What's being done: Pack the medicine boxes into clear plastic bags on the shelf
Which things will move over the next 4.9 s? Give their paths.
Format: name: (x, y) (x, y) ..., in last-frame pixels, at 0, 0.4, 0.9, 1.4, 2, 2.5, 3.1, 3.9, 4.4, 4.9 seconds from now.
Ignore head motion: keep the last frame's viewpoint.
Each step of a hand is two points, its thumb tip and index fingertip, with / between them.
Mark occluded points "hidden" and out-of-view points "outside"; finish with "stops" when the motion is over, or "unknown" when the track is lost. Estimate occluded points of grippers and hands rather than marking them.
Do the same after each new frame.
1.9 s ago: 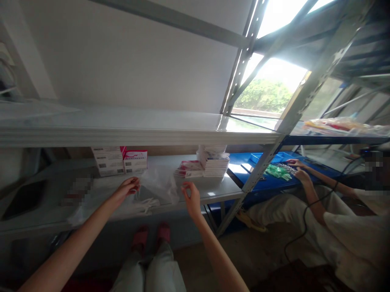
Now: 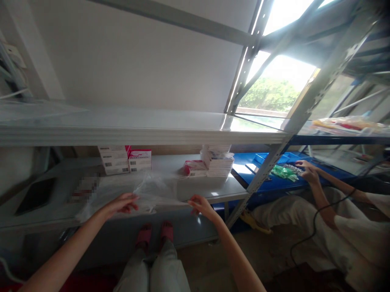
clear plastic bag: (157, 192) (156, 193) (156, 193) (161, 192) (162, 196) (173, 189) (167, 194) (110, 199) (111, 199) (115, 198)
left hand: (138, 199)/(138, 197) (137, 199)/(137, 195) (139, 182)/(136, 186) (150, 175)/(146, 176) (161, 172)/(157, 172) (157, 179)/(155, 181) (150, 192)/(147, 192) (80, 212)/(84, 211) (79, 213)/(80, 210) (102, 205)/(105, 199)
right hand: (189, 202)/(190, 203) (187, 207)/(188, 204) (194, 189)/(195, 197) (183, 179)/(184, 181) (169, 173)/(169, 166) (171, 159)/(168, 161) (172, 160)/(169, 163) (98, 173)/(105, 173) (104, 173)/(108, 170) (119, 180)/(119, 173)

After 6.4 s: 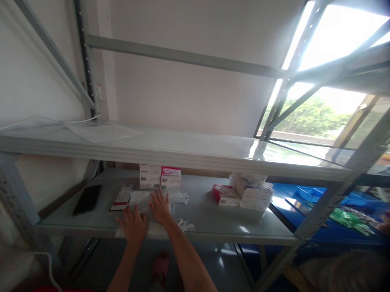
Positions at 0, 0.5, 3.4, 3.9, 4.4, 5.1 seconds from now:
clear plastic bag: (148, 213) (153, 212) (157, 210) stops
pink and white medicine boxes: (226, 195) (226, 195) (229, 194) (223, 202) (219, 213) (216, 212)
clear plastic bag: hidden hidden (232, 194) (227, 204) (223, 215) (219, 214)
left hand: (142, 213)/(138, 205) (143, 214)/(139, 206) (230, 194)/(229, 190) (225, 204)/(226, 202) (222, 213)/(220, 206) (211, 200)/(216, 200)
right hand: (150, 203)/(152, 193) (166, 198)/(166, 192) unknown

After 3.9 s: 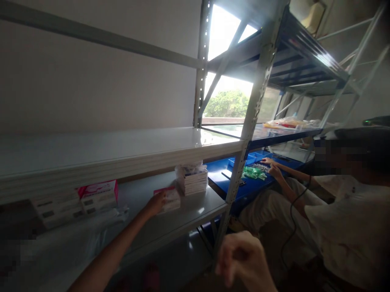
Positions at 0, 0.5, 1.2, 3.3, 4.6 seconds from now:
pink and white medicine boxes: (168, 199) (160, 214) (155, 216) (159, 213) (158, 211)
clear plastic bag: (168, 200) (160, 216) (155, 217) (159, 217) (159, 217)
left hand: (165, 201)/(168, 198) (160, 214)/(158, 207) (145, 206)/(151, 204) (144, 211)/(148, 205) (147, 222)/(152, 196)
right hand: (206, 258)/(211, 260) (161, 210)/(157, 205) (165, 205)/(164, 197) (173, 208)/(171, 203) (170, 221)/(171, 199)

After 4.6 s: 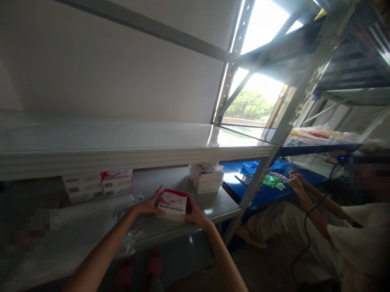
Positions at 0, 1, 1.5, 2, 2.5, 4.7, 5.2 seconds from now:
pink and white medicine boxes: (173, 204) (173, 202) (170, 193) (168, 179) (176, 177) (117, 180) (109, 178)
clear plastic bag: (173, 210) (174, 212) (173, 210) (171, 209) (170, 207) (164, 206) (168, 205)
right hand: (184, 216)/(186, 194) (183, 215)/(186, 189) (184, 196)/(188, 183) (186, 179)/(186, 175) (196, 173)/(194, 169) unknown

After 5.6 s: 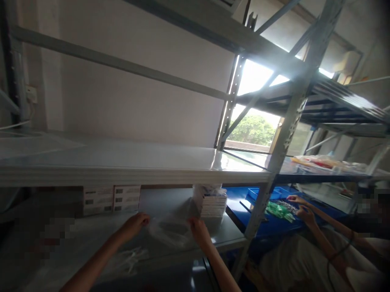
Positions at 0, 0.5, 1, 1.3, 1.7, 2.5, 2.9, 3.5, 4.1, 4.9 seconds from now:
clear plastic bag: (171, 229) (162, 218) (163, 231) (164, 241) (165, 250) (161, 261) (159, 243) (161, 233) (158, 233) (165, 240)
left hand: (146, 226)/(147, 230) (161, 199)/(159, 195) (156, 234)/(157, 230) (144, 223)/(148, 226) (143, 231)/(145, 227) (130, 232)/(126, 237) unknown
right hand: (190, 224)/(185, 222) (172, 204)/(164, 206) (184, 210)/(176, 209) (192, 211)/(189, 212) (203, 211)/(203, 210) (202, 214)/(200, 213) (190, 208)/(190, 210) unknown

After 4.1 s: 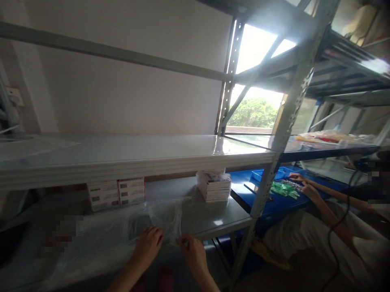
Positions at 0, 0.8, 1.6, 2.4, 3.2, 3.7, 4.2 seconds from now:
clear plastic bag: (166, 221) (174, 226) (176, 227) (186, 236) (197, 252) (188, 259) (196, 258)
left hand: (162, 237)/(163, 241) (141, 239)/(139, 246) (146, 229)/(150, 225) (160, 251)/(167, 229) (180, 237)/(180, 223) (170, 232)/(169, 235) (168, 242)/(164, 242)
right hand: (183, 241)/(180, 242) (211, 226)/(212, 229) (210, 230)/(209, 228) (222, 232)/(221, 224) (210, 221)/(212, 235) (218, 224)/(208, 225) (216, 218)/(211, 224)

